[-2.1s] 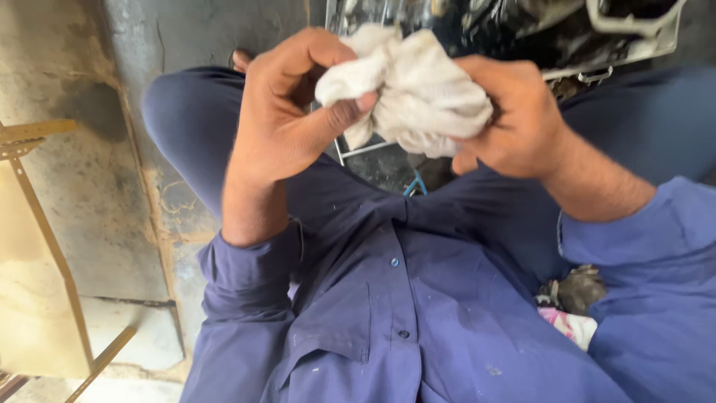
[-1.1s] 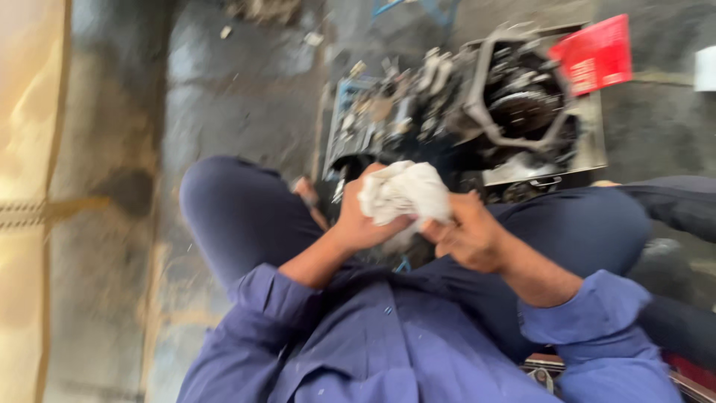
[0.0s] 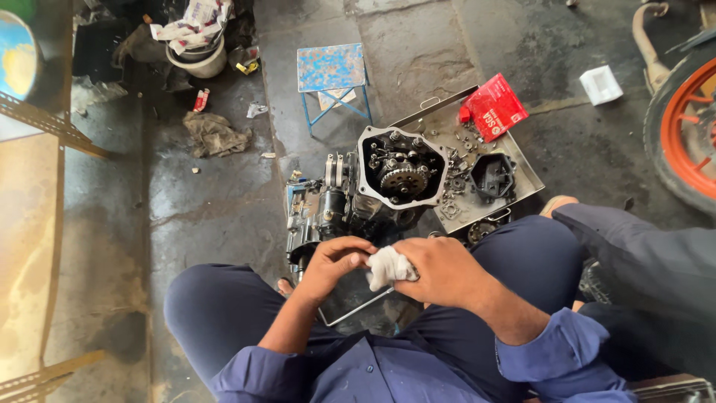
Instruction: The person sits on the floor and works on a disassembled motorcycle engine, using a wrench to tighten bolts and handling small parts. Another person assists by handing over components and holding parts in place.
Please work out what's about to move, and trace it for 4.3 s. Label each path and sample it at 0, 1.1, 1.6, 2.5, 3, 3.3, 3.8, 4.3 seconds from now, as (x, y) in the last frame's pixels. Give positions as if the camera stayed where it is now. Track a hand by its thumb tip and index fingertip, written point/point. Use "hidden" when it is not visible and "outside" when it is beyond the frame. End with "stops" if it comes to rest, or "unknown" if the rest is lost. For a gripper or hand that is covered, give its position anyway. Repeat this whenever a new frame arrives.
white cloth rag: (389, 268) (364, 263) (364, 293) (346, 275) (346, 274) (346, 274) (329, 281) (322, 279)
left hand: (361, 259)/(370, 246) (360, 258)/(365, 251) (371, 270)/(383, 253) (347, 253)/(356, 248) (343, 251)/(353, 247) (343, 252)/(352, 248) (323, 261)/(334, 255) (310, 254)/(322, 258)
right hand: (396, 286)/(394, 259) (384, 289)/(368, 249) (387, 289)/(388, 280) (467, 186)/(465, 183) (449, 200)/(449, 198) (450, 197)/(451, 197) (564, 183)/(538, 186) outside/(706, 288)

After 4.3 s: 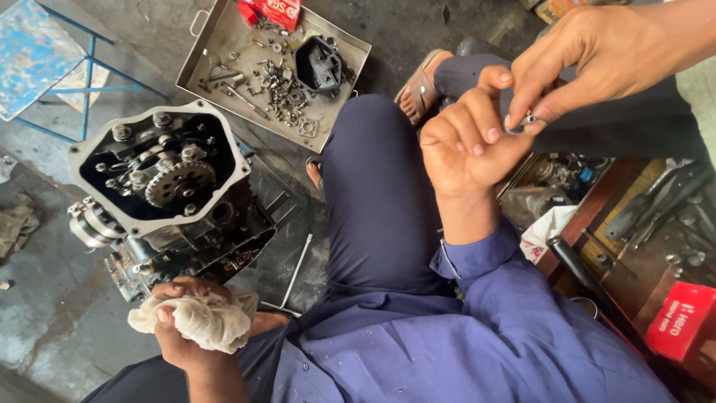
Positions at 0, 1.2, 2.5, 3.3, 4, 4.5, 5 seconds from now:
white cloth rag: (201, 319) (224, 304) (194, 359) (199, 342) hidden hidden (189, 357)
small tappet adjuster tool with dark knob: hidden hidden hidden hidden hidden (703, 249) (401, 155)
left hand: (162, 314)/(185, 299) (204, 290)/(206, 276) (176, 334)/(171, 325) (170, 325)/(181, 320) outside (595, 186)/(493, 170) (116, 378)/(172, 343)
right hand: (542, 102)/(500, 93) (342, 237)/(347, 245) (381, 115)/(383, 102) (397, 98)/(398, 96) outside outside (605, 139)/(579, 119)

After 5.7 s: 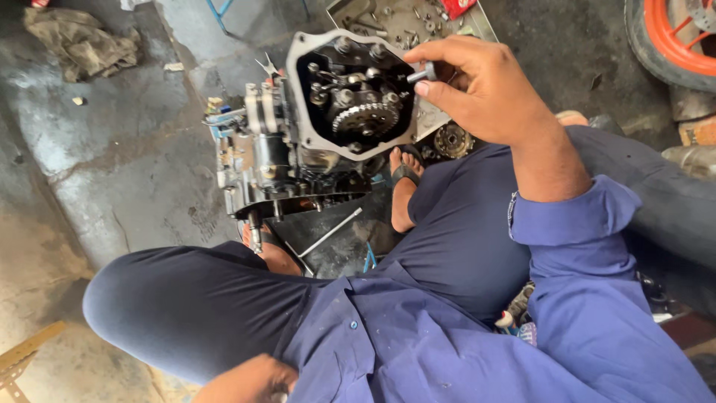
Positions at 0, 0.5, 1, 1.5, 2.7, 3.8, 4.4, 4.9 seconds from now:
white cloth rag: (275, 319) (289, 340) stops
small tappet adjuster tool with dark knob: (425, 74) (422, 87) (403, 85) (390, 94) (453, 87) hidden hidden hidden
thin metal feeler gauge strip: hidden hidden hidden hidden hidden (350, 221) (363, 194) (362, 198)
left hand: outside (296, 361)/(301, 352) (292, 319)/(283, 307) (283, 313)/(271, 301) (367, 268)/(366, 259) (354, 223)/(360, 209) (352, 197)/(356, 212) (346, 195)/(350, 210)
right hand: (419, 84)/(411, 57) (418, 97)/(415, 61) (395, 90)/(402, 68) (392, 92)/(392, 84) (464, 71)/(449, 73) (592, 77)/(568, 71) (713, 86)/(664, 33) outside

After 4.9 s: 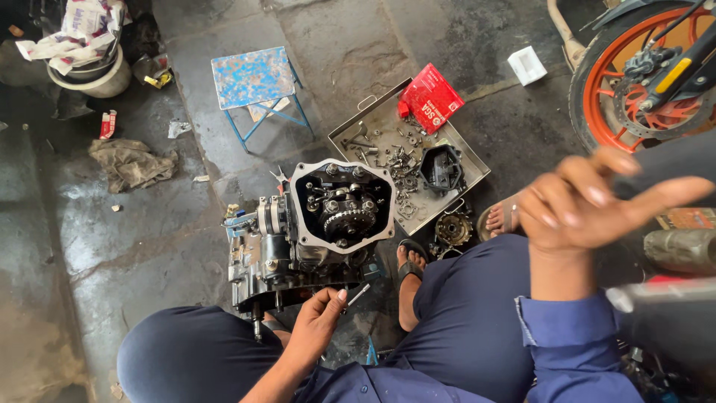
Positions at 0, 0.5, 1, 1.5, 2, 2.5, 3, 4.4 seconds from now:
small tappet adjuster tool with dark knob: hidden hidden (354, 164) (376, 182) (368, 191) (365, 192) (365, 194) (365, 180)
silver ring spanner: (654, 294) (509, 259) (453, 219) (426, 221) (399, 222) hidden hidden (393, 207)
left hand: (341, 294)/(346, 309) (347, 314)/(340, 322) (393, 152)/(356, 166) (404, 201)/(383, 184) (391, 210)/(377, 195) (388, 209)/(371, 196) (388, 211)/(371, 197) (391, 191)/(374, 181)
right hand: (694, 192)/(625, 176) (588, 205)/(560, 231) (459, 199)/(439, 234) (434, 234)/(420, 208) (416, 245)/(404, 211) (408, 243)/(398, 206) (408, 245)/(396, 209) (404, 217)/(396, 191)

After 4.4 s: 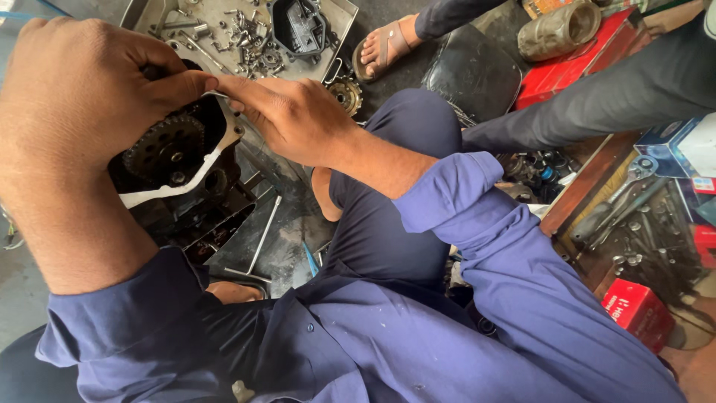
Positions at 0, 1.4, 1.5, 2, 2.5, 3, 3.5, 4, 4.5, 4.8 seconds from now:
small tappet adjuster tool with dark knob: (153, 73) (138, 82) (139, 81) (138, 81) (137, 82) hidden hidden hidden (140, 62) (128, 31)
silver ring spanner: (226, 97) (217, 105) (219, 106) (222, 106) (223, 107) (236, 108) (239, 108) (239, 102) (233, 98) (230, 98)
left hand: (203, 75)/(170, 70) (198, 89)/(162, 82) (201, 85)/(162, 79) (194, 86)/(157, 75) (195, 86)/(160, 76) (191, 87)/(160, 74) (195, 89)/(160, 80) (199, 88)/(164, 75) (159, 75)/(151, 28) (146, 49)/outside
right hand: (250, 105)/(216, 72) (222, 100)/(232, 115) (225, 112)/(236, 111) (227, 119)/(232, 106) (229, 116)/(242, 111) (218, 132)/(256, 127) (213, 146)/(258, 125) (218, 146)/(258, 119) (222, 149)/(251, 109) (220, 142)/(254, 111)

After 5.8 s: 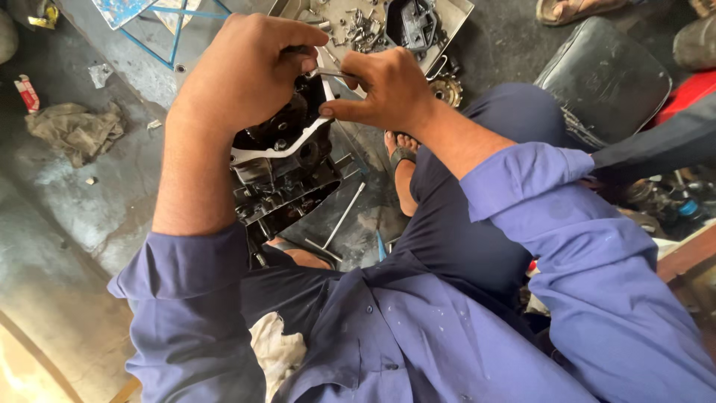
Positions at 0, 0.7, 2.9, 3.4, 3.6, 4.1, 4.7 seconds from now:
silver ring spanner: (341, 74) (339, 71) hidden hidden hidden hidden (316, 59)
right hand: (321, 114)/(361, 85) (321, 111)/(355, 79) (324, 54)/(335, 69) (328, 57)/(335, 69) (326, 58)/(331, 70) (325, 58)/(334, 58) (317, 58)/(330, 64)

